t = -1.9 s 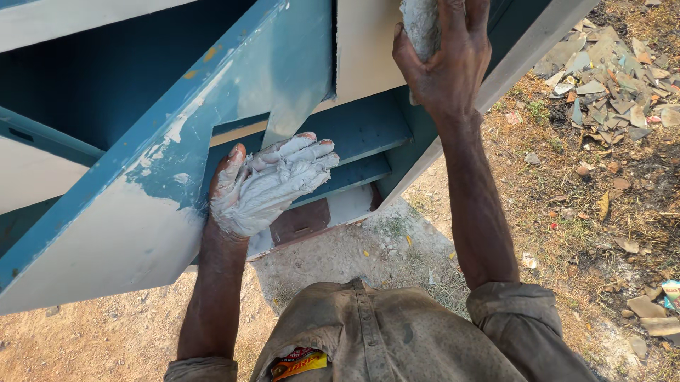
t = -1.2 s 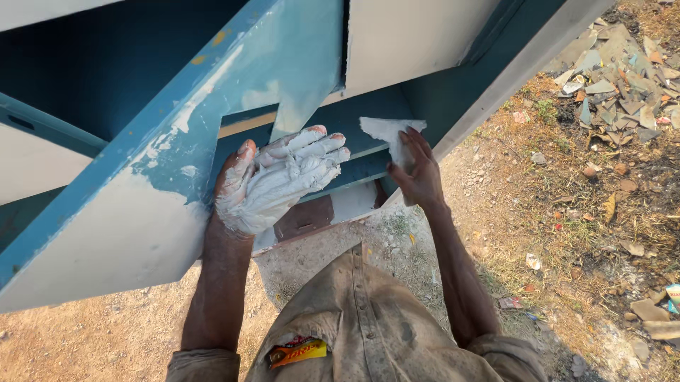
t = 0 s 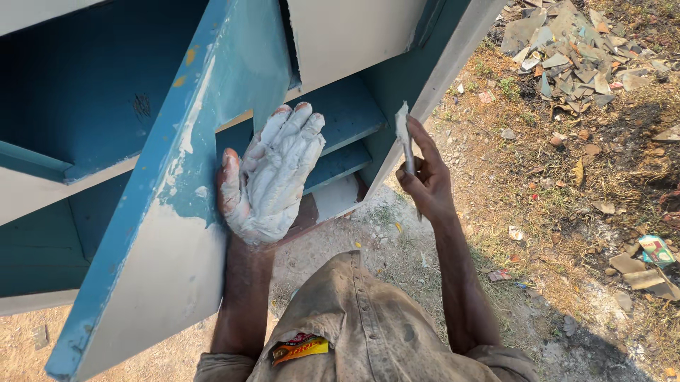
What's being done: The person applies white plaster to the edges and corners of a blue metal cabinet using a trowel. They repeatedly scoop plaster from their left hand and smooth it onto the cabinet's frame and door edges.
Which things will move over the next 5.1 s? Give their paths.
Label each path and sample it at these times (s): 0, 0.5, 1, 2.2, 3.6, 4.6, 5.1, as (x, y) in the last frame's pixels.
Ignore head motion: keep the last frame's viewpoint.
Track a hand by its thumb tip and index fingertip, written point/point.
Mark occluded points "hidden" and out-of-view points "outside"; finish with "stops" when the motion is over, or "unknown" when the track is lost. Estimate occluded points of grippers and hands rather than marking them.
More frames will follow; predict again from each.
T-shaped metal plaster trowel: (407, 146) (394, 6) (390, 27) (350, 140) (361, 17) (441, 162) (375, 153)
blue cabinet door with diamond cutout: (191, 175) (191, 175) (191, 175) (191, 175) (191, 175) (191, 175) (143, 164)
left hand: (220, 151)/(288, 110) (177, 157)/(261, 147) (178, 178)/(264, 165) (231, 166)/(291, 151) (229, 178)/(284, 154) (286, 174)/(340, 135) (200, 176)/(259, 160)
right hand: (399, 173)/(414, 126) (374, 25)/outside (388, 64)/(414, 8) (393, 158)/(354, 135) (439, 26)/(361, 10) (460, 180)/(433, 161) (378, 186)/(384, 152)

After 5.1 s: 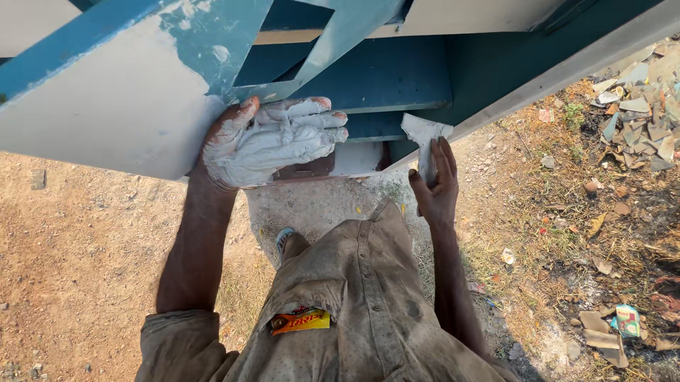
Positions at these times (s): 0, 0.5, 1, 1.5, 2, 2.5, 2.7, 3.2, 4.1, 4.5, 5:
T-shaped metal plaster trowel: (426, 140) (402, 111) (445, 97) (442, 100) (462, 190) (417, 242) (414, 280) (481, 341) (478, 326) (447, 330) outside
blue cabinet door with diamond cutout: (197, 64) outside outside (333, 12) (345, 5) (345, 5) (345, 5) (345, 5) hidden hidden hidden
left hand: (248, 98)/(313, 104) (209, 14)/(282, 29) (313, 39)/(365, 73) (313, 61)/(366, 89) (334, 88)/(382, 97) (401, 158)/(438, 181) (418, 189)/(452, 209) (456, 242)/(506, 263) (472, 260)/(498, 251) (474, 230)/(477, 245) (593, 222)/(596, 200)
right hand: (413, 174)/(436, 143) (390, 151)/(413, 111) (428, 138)/(460, 100) (424, 143)/(455, 108) (458, 215)/(459, 188) (424, 252)/(417, 226) (447, 283)/(416, 268) (519, 357)/(471, 340) (472, 359)/(487, 322) (460, 376)/(454, 328) outside

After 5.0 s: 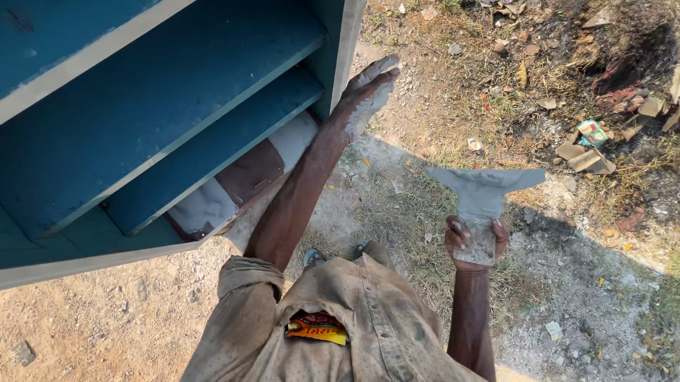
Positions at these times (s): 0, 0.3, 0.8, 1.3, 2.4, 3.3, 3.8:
T-shaped metal plaster trowel: (480, 202) (491, 188) (490, 127) (422, 110) (348, 99) (320, 211) (364, 170)
blue cabinet door with diamond cutout: hidden outside outside (218, 137) (250, 112) (223, 122) (221, 131)
left hand: (391, 75)/(395, 57) (424, 19)/outside (399, 67)/(381, 33) (313, 219)/(292, 173) (260, 196)/(270, 190) (269, 198)/(270, 189) (258, 197)/(264, 181)
right hand: (497, 226)/(480, 205) (509, 206)/(489, 187) (512, 139)/(489, 129) (446, 113)/(433, 120) (353, 89)/(318, 83) (340, 268)/(316, 182) (398, 203)/(348, 151)

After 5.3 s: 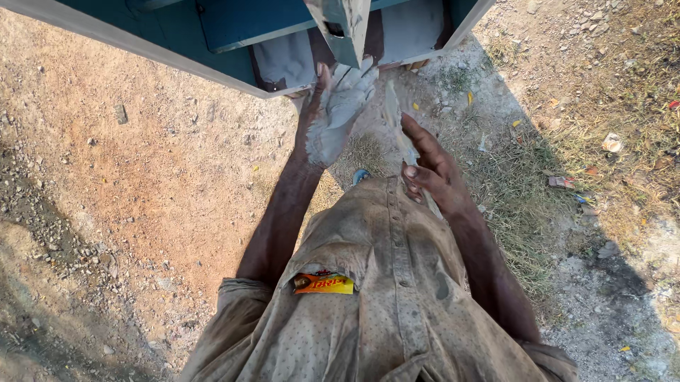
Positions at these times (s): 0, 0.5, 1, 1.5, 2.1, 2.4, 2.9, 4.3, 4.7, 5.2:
T-shaped metal plaster trowel: (402, 133) (503, 112) (484, 98) (469, 106) (373, 33) (342, 100) (440, 96) (381, 73) (446, 92) (343, 43)
blue cabinet door with diamond cutout: (345, 27) (406, 11) outside outside (281, 14) (279, 28) (331, 13) outside outside outside
left hand: (318, 79)/(352, 62) (348, 71)/(366, 49) (396, 33)/(408, 21) (321, 30)/(310, 12) (265, 37)/(263, 25) (265, 54)/(260, 36) (308, 57)/(294, 31) (341, 34)/(341, 18) (335, 32)/(340, 16) (332, 31)/(331, 10)
right hand: (406, 171)/(401, 124) (520, 149)/(498, 125) (506, 132)/(482, 101) (487, 134)/(460, 106) (374, 27)/outside (342, 153)/(343, 89) (467, 101)/(415, 78) (367, 215)/(382, 31) (433, 187)/(445, 44) (323, 162)/(374, 47)

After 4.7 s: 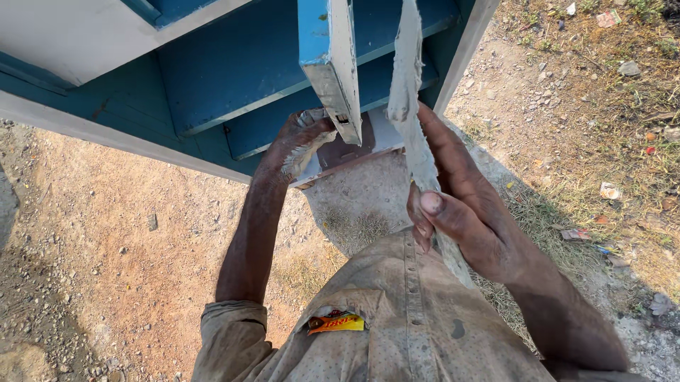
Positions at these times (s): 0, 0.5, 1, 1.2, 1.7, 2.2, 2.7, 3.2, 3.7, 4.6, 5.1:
T-shaped metal plaster trowel: (414, 133) (339, 116) (463, 155) (448, 164) (408, 215) (480, 188) (486, 128) outside (317, 109) (418, 121) (421, 139)
blue cabinet door with diamond cutout: (331, 64) (326, 42) (311, 79) (313, 89) (313, 89) (429, 26) (305, 88) (245, 81) (257, 69) (346, 83) (280, 93)
left hand: (332, 124)/(335, 115) (330, 124)/(328, 112) (291, 140)/(304, 126) (313, 183)/(351, 164) (329, 164)/(346, 139) (435, 109)/(419, 76) (294, 162)/(301, 147) (236, 173)/(276, 146) (228, 170)/(269, 143) (313, 146)/(330, 143) (269, 145)/(273, 137)
right hand: (421, 197)/(408, 107) (336, 202)/(360, 115) (514, 185)/(463, 161) (493, 186)/(445, 163) (423, 239)/(411, 202) (483, 218)/(489, 188) (511, 152)/(476, 130) outside (379, 137)/(304, 132) (437, 150)/(425, 122) (425, 172)/(417, 139)

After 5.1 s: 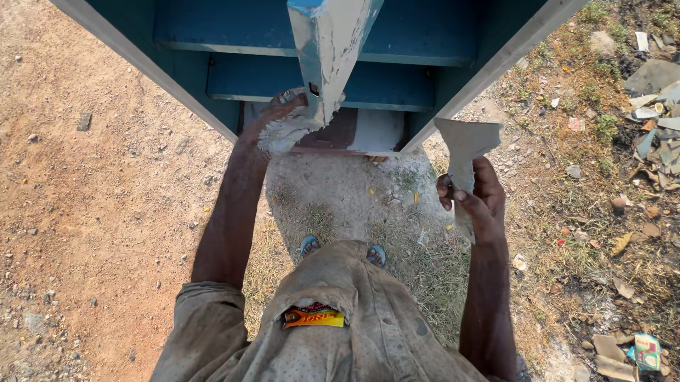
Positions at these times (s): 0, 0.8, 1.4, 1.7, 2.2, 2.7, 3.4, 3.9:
T-shaped metal plaster trowel: (464, 157) (318, 23) (327, 37) (351, 65) (423, 141) (370, 224) (485, 233) (497, 235)
blue cabinet door with diamond cutout: (335, 51) (283, 9) (297, 8) (310, 10) (325, 26) (497, 77) (497, 77) (574, 23)
left hand: (301, 97)/(304, 91) (262, 94)/(280, 89) (265, 86)/(282, 87) (268, 81)/(270, 74) (276, 121)/(307, 114) (316, 157)/(346, 144) (512, 131)/(508, 97) (575, 114)/(571, 48)
right hand: (456, 188)/(459, 155) (351, 75)/outside (345, 95)/(352, 16) (386, 128)/(384, 50) (447, 174)/(412, 143) (385, 250)/(382, 212) (471, 261)/(486, 240) (483, 258)/(497, 240)

